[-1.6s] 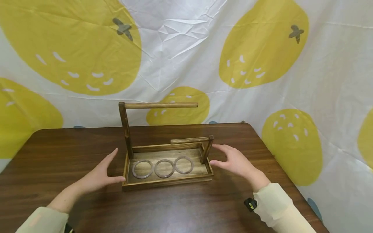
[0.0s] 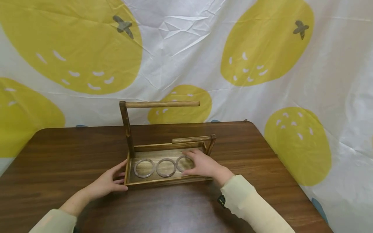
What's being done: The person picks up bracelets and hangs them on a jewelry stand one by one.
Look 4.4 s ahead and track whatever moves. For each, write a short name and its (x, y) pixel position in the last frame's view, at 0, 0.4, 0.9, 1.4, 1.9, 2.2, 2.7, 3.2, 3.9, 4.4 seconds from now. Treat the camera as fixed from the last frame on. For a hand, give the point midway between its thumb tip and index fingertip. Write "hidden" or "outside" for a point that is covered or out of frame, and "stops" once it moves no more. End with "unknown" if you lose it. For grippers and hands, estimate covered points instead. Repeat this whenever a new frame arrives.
translucent pale pink bangle: (185, 164) (185, 164) (185, 165) (184, 164) (185, 164) (186, 164) (188, 164) (190, 164) (194, 161) (197, 159)
right hand: (184, 160) (182, 160) (182, 161) (182, 161) (183, 160) (184, 159) (187, 160) (188, 160) (192, 158) (195, 157)

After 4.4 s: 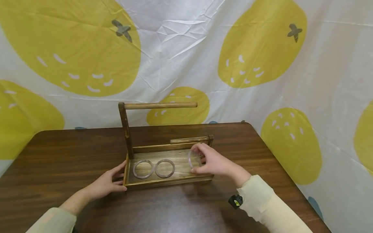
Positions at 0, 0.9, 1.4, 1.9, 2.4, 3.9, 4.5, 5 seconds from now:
translucent pale pink bangle: (195, 159) (198, 153) (198, 148) (199, 141) (200, 133) (201, 115) (198, 110) (196, 106)
right hand: (193, 158) (197, 150) (198, 146) (199, 137) (200, 129) (202, 111) (199, 106) (196, 102)

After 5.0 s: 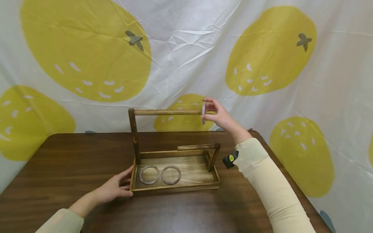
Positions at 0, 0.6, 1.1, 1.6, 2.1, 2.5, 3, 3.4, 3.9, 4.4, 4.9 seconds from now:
translucent pale pink bangle: (203, 113) (200, 111) (198, 110) (195, 107) (187, 107) (177, 107) (168, 108) (161, 109) (156, 112) (154, 115) (152, 117)
right hand: (204, 109) (200, 107) (197, 107) (194, 105) (187, 105) (177, 105) (169, 107) (163, 107) (159, 111) (156, 114) (155, 116)

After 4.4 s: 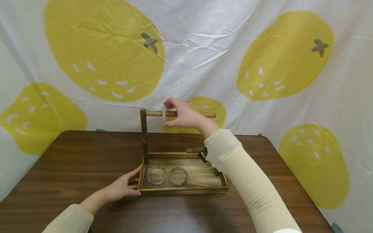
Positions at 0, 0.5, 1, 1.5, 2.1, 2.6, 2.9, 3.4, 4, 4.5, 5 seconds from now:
right hand: (167, 115) (166, 117) (165, 117) (164, 114) (168, 135) (170, 157) (170, 165) (169, 171) (173, 170) stops

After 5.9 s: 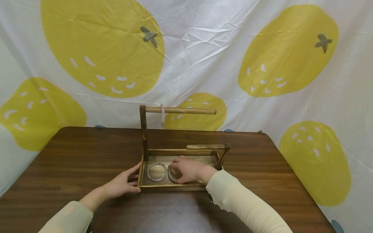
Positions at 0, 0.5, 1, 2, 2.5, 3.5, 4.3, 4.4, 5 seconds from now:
translucent pale pink bangle: (176, 173) (173, 173) (172, 172) (168, 171) (169, 169) (175, 157) (185, 148) (186, 148) (192, 143)
right hand: (175, 171) (172, 170) (170, 169) (166, 167) (167, 165) (174, 153) (184, 145) (186, 143) (192, 138)

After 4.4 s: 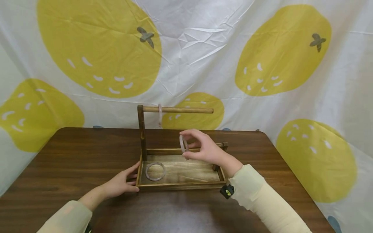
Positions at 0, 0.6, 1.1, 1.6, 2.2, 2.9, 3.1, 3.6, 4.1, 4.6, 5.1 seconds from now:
translucent pale pink bangle: (184, 146) (191, 141) (197, 135) (205, 132) (211, 128) (213, 121) (214, 120) (213, 117) (212, 114) (210, 112) (209, 111)
right hand: (184, 142) (190, 137) (198, 130) (204, 126) (211, 123) (214, 117) (214, 117) (214, 113) (212, 111) (210, 110) (209, 109)

